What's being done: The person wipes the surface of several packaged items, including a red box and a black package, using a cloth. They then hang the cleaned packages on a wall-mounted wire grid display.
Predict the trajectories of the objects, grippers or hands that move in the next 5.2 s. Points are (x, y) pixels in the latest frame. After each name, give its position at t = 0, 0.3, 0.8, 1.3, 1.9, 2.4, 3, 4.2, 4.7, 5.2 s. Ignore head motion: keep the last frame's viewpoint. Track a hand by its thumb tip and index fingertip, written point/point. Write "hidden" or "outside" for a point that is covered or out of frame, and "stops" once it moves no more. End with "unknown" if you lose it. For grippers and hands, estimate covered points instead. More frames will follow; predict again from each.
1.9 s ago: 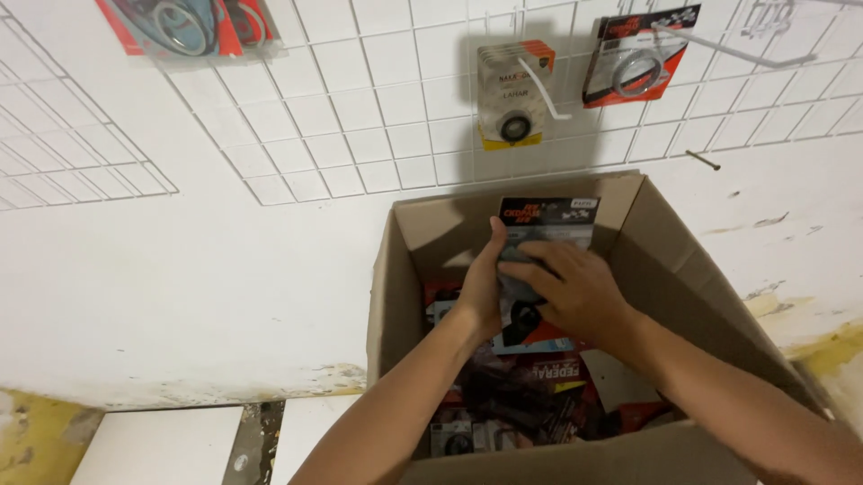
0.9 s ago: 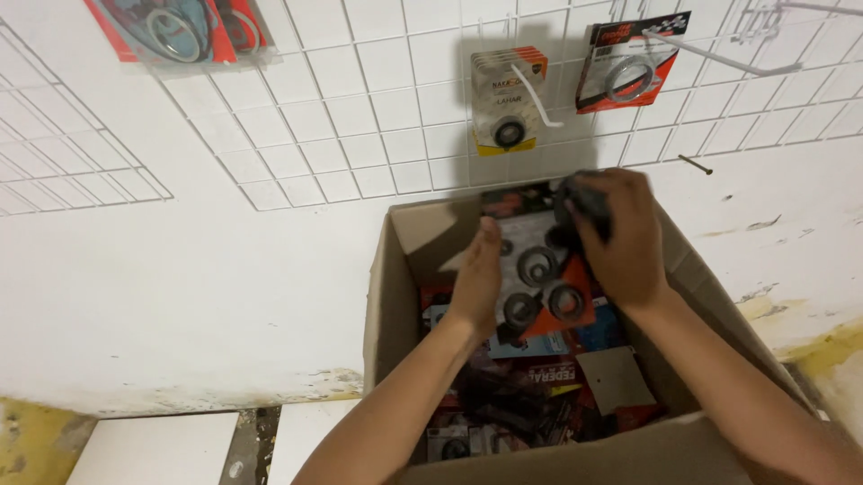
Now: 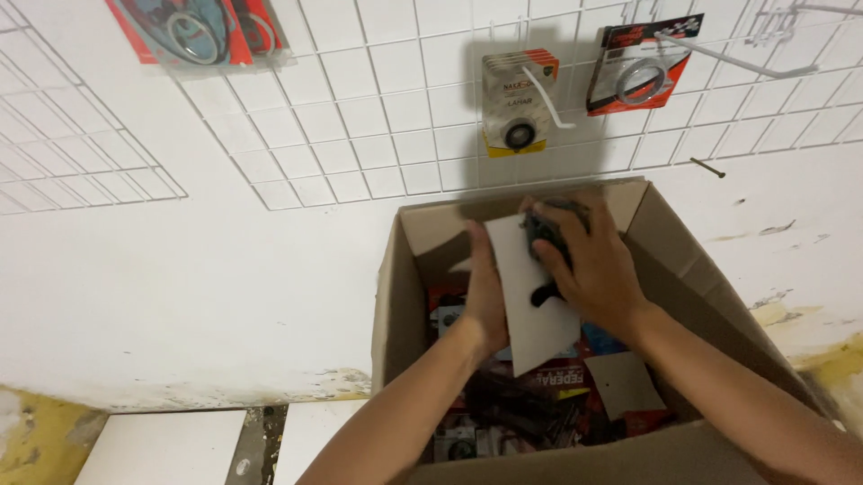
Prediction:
black and orange oil seal package: (537, 288) (536, 285) (545, 297) (532, 269) (515, 266) (515, 267) (530, 280) (511, 280) (529, 284) (531, 273)
grey and yellow cloth: (553, 236) (517, 264) (547, 230) (511, 293) (540, 256) (521, 292) (538, 248) (511, 307) (600, 333) (622, 261)
left hand: (457, 216)/(524, 238) (460, 207)/(530, 227) (491, 220)/(554, 237) (470, 191)/(525, 235) (433, 210)/(529, 204) (434, 203)/(529, 192) (445, 233)/(523, 231) (439, 189)/(538, 208) (522, 201)/(489, 220) (477, 255)/(476, 251)
right hand: (540, 242)/(537, 206) (515, 279)/(493, 256) (547, 234)/(531, 197) (509, 316)/(487, 290) (545, 267)/(527, 239) (514, 314)/(506, 288) (544, 260)/(523, 239) (520, 331)/(499, 323) (524, 306)/(547, 243) (623, 235)/(616, 214)

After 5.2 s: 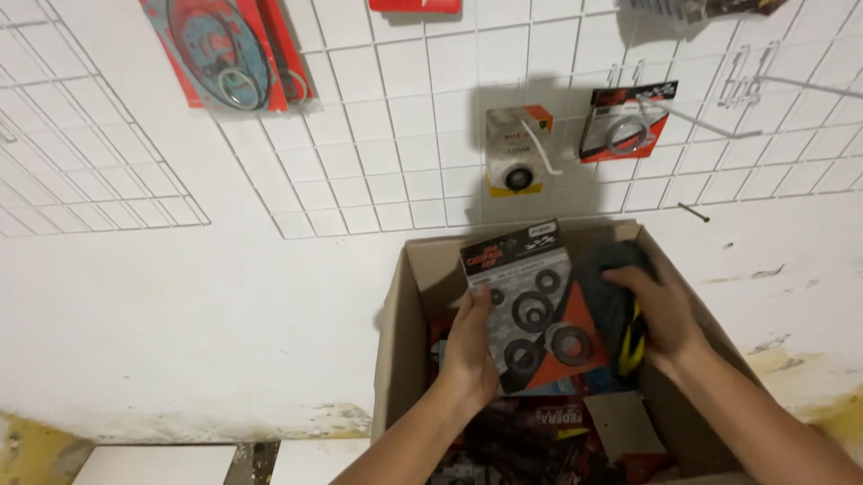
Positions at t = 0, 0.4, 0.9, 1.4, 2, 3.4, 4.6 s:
black and orange oil seal package: (531, 310) (543, 328) (546, 336) (515, 304) (486, 288) outside hidden
grey and yellow cloth: (618, 303) (529, 324) (566, 272) (511, 356) (594, 418) hidden hidden
left hand: (481, 289)/(479, 287) (492, 301)/(499, 293) (508, 306)/(502, 300) (466, 290)/(479, 269) (441, 280)/(464, 270) outside unknown
right hand: (618, 278)/(611, 258) (551, 354)/(521, 325) (575, 315)/(555, 268) (528, 395)/(498, 370) (554, 406)/(521, 373) (607, 15)/outside unknown

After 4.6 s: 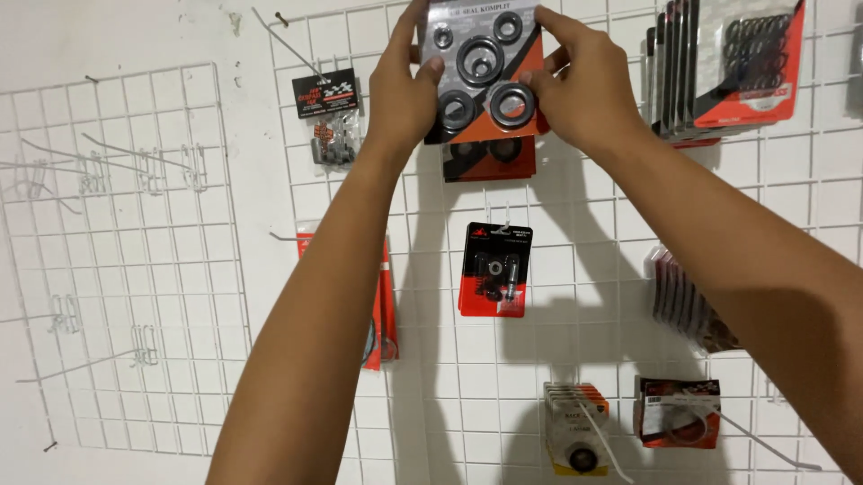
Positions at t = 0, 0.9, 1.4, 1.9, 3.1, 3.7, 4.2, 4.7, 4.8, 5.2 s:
black and orange oil seal package: (483, 57) (495, 91) (494, 123) hidden hidden hidden hidden hidden hidden hidden
left hand: (432, 68)/outside (448, 107)/(443, 60) (448, 154)/(439, 113) outside outside outside outside outside outside outside
right hand: (535, 81)/(539, 15) (553, 106)/(542, 54) (586, 139)/(589, 113) outside outside outside outside outside outside outside

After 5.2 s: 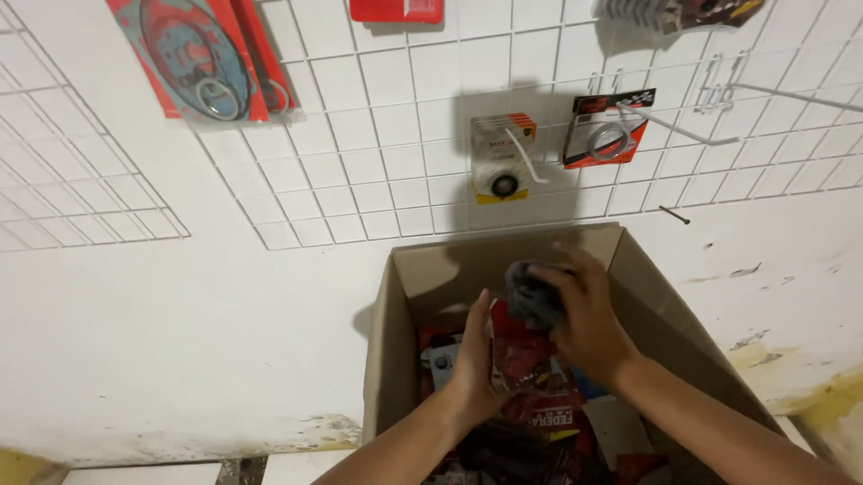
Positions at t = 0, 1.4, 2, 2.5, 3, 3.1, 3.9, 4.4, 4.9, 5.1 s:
grey and yellow cloth: (537, 294) (537, 306) (507, 352) (549, 300) (551, 302) (538, 336) (538, 339) (554, 309) (544, 323) (548, 324)
small red plastic packet: (522, 350) (522, 351) (509, 321) (515, 365) (513, 370) (504, 366) (503, 368) (506, 368) (505, 375) (505, 381)
left hand: (483, 293)/(536, 301) (494, 295)/(529, 306) (491, 303)/(531, 294) (505, 316)/(539, 337) (500, 320)/(526, 346) (497, 309)/(525, 300) (493, 310)/(520, 303) (481, 299)/(517, 299) (492, 302)/(529, 299) (495, 305)/(526, 302)
right hand: (554, 315)/(534, 269) (547, 327)/(533, 305) (517, 400)/(503, 384) (536, 350)/(530, 339) (514, 347)/(517, 347) (503, 388)/(507, 389) (503, 403)/(512, 403) (510, 353)/(521, 355) (509, 394)/(518, 379) (506, 381)/(519, 380)

